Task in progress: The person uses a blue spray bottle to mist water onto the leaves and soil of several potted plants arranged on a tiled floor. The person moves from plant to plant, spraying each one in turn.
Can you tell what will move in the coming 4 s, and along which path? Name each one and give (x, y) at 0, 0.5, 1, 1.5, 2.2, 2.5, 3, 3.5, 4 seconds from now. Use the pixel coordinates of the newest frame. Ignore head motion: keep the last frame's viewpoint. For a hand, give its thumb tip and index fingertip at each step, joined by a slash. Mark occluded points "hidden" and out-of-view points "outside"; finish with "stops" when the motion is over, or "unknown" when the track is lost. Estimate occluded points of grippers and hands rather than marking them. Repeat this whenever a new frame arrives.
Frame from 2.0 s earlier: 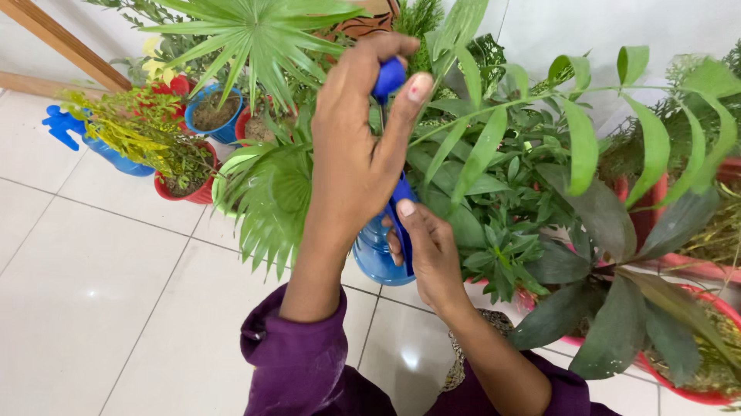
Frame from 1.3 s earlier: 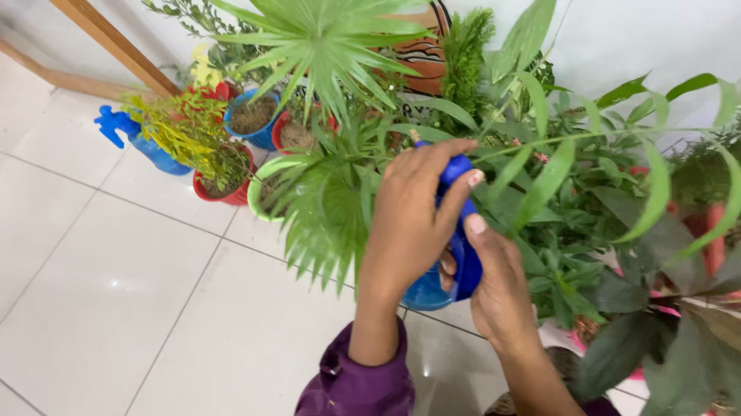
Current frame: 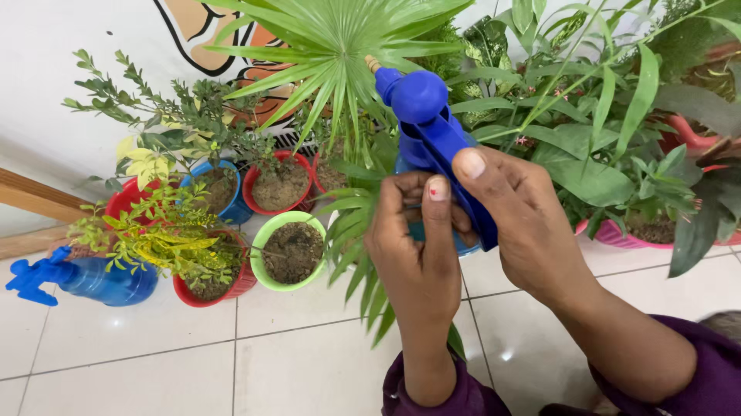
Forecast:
blue pump spray bottle with dark blue head: (437, 162) (433, 147) (405, 157) (405, 164) (407, 161) (407, 160) (399, 169) (398, 169) (422, 151)
left hand: (440, 181)/(445, 193) (473, 189)/(440, 172) (428, 215)/(411, 178) (425, 201)/(408, 189) (439, 199)/(416, 186) (434, 200)/(411, 189) (428, 208)/(407, 200) (431, 213)/(407, 203) (464, 202)/(432, 185)
right hand: (471, 157)/(452, 196) (469, 154)/(441, 172) (444, 173)/(419, 189) (432, 187)/(413, 196) (446, 173)/(419, 187) (449, 176)/(416, 188) (430, 193)/(412, 204) (428, 194)/(408, 205) (462, 178)/(434, 192)

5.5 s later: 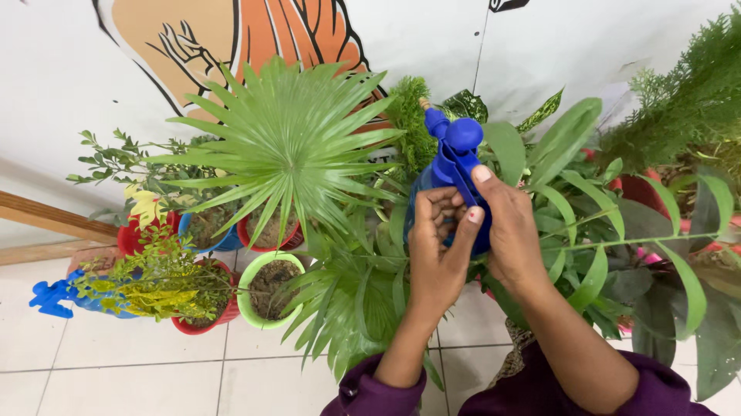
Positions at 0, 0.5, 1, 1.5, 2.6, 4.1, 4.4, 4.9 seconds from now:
blue pump spray bottle with dark blue head: (449, 179) (436, 171) (445, 172) stops
left hand: (476, 213)/(458, 196) (454, 201)/(444, 192) (452, 204)/(443, 190) (461, 210)/(445, 190) (459, 204)/(446, 186) (470, 207)/(453, 187) stops
right hand: (485, 173)/(463, 199) (462, 172)/(445, 197) (463, 178)/(446, 197) (458, 183)/(447, 197) (464, 181)/(449, 191) (480, 180)/(455, 196) (467, 185)/(448, 196) (470, 187)/(451, 197)

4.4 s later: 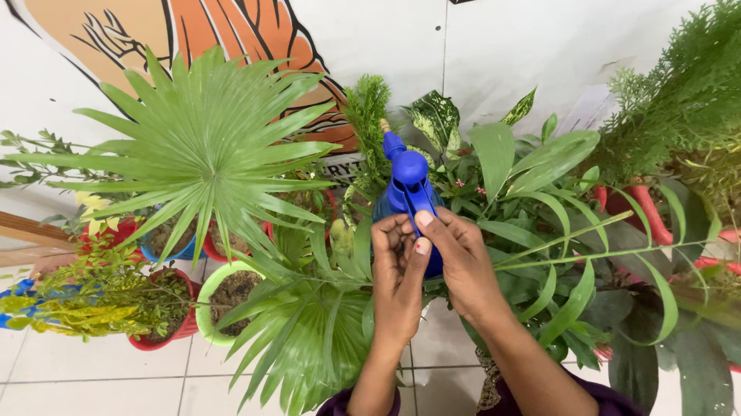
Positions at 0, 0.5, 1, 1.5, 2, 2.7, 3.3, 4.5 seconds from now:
blue pump spray bottle with dark blue head: (408, 202) (408, 202) (406, 203) (407, 200) (402, 203) (426, 201) (451, 209) (140, 296)
left hand: (422, 240)/(409, 219) (423, 242)/(410, 219) (414, 246)/(405, 222) (415, 241)/(405, 217) (417, 249)/(403, 220) (430, 241)/(419, 223) (469, 237)/(449, 228) (127, 309)/(141, 313)
right hand: (424, 217)/(407, 226) (428, 218)/(411, 228) (421, 223)/(404, 226) (423, 219)/(405, 222) (424, 223)/(405, 233) (441, 226)/(421, 233) (471, 227)/(446, 231) (156, 307)/(157, 309)

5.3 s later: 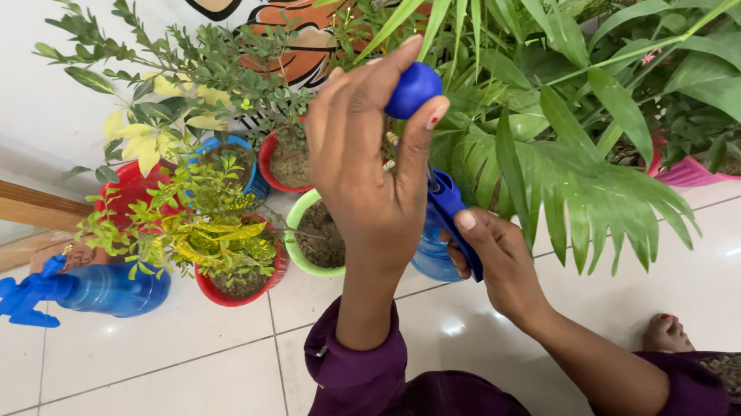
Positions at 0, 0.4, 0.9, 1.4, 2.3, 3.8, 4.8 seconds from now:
blue pump spray bottle with dark blue head: (440, 225) (442, 246) (421, 272) (397, 276) (403, 273) (405, 280) (420, 275)
left hand: (442, 106)/(411, 68) (448, 196)/(442, 167) (405, 255)/(392, 228) (386, 292)/(398, 309) (409, 298)/(411, 296) (439, 313)/(420, 301) (453, 314)/(433, 298)
right hand: (468, 213)/(448, 245) (466, 221)/(442, 254) (431, 274)/(416, 286) (408, 288)/(394, 291) (415, 287)/(401, 290) (439, 281)/(424, 299) (444, 286)/(432, 299)

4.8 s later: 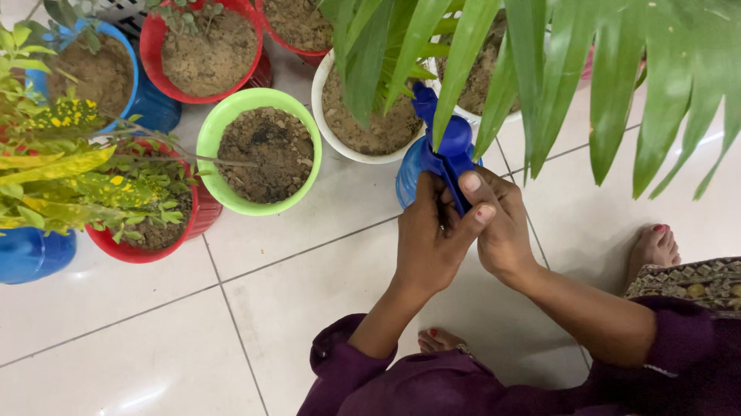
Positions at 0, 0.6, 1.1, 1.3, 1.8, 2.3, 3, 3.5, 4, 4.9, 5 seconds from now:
blue pump spray bottle with dark blue head: (438, 165) (425, 171) (411, 169) (400, 178) (385, 183) (384, 176) (381, 173) (383, 170) (404, 176) (432, 169) (430, 171)
left hand: (489, 207)/(454, 195) (470, 207)/(434, 205) (450, 206)/(416, 194) (399, 198)/(394, 195) (388, 205)/(379, 209) (387, 200)/(366, 215) (385, 189)/(370, 205) (393, 188)/(377, 204) (423, 194)/(400, 209) (455, 186)/(434, 197) (454, 188)/(434, 197)
right hand: (472, 176)/(451, 198) (447, 180)/(432, 202) (427, 188)/(412, 201) (396, 207)/(384, 200) (379, 217)/(372, 211) (381, 213)/(367, 209) (381, 202)/(367, 200) (393, 196)/(377, 199) (424, 199)/(408, 207) (458, 184)/(438, 197) (458, 185)/(437, 200)

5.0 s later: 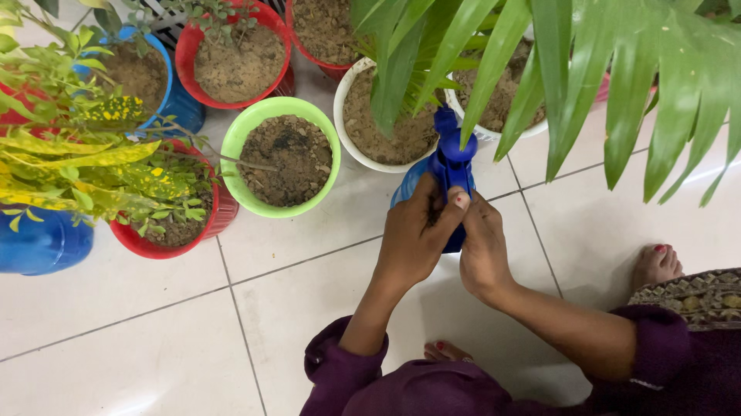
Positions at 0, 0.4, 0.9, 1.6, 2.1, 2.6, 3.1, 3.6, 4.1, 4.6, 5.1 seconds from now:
blue pump spray bottle with dark blue head: (440, 181) (428, 179) (424, 176) (428, 184) (426, 189) (419, 194) (403, 217) (369, 237) (351, 243) stops
left hand: (466, 197)/(445, 206) (453, 194)/(430, 207) (452, 191)/(430, 206) (465, 201)/(432, 212) (464, 206)/(435, 214) (457, 211)/(432, 218) (415, 204)/(393, 233) (356, 196)/(323, 171) (311, 231)/(292, 200) (338, 241)/(309, 218) (339, 259)/(359, 271)
right hand: (466, 194)/(446, 210) (453, 195)/(437, 208) (456, 183)/(437, 200) (444, 194)/(432, 203) (447, 198)/(437, 214) (440, 205)/(431, 216) (425, 211)/(413, 236) (384, 219)/(385, 249) (368, 238)/(374, 261) (363, 241)/(358, 258) (355, 250)/(356, 271)

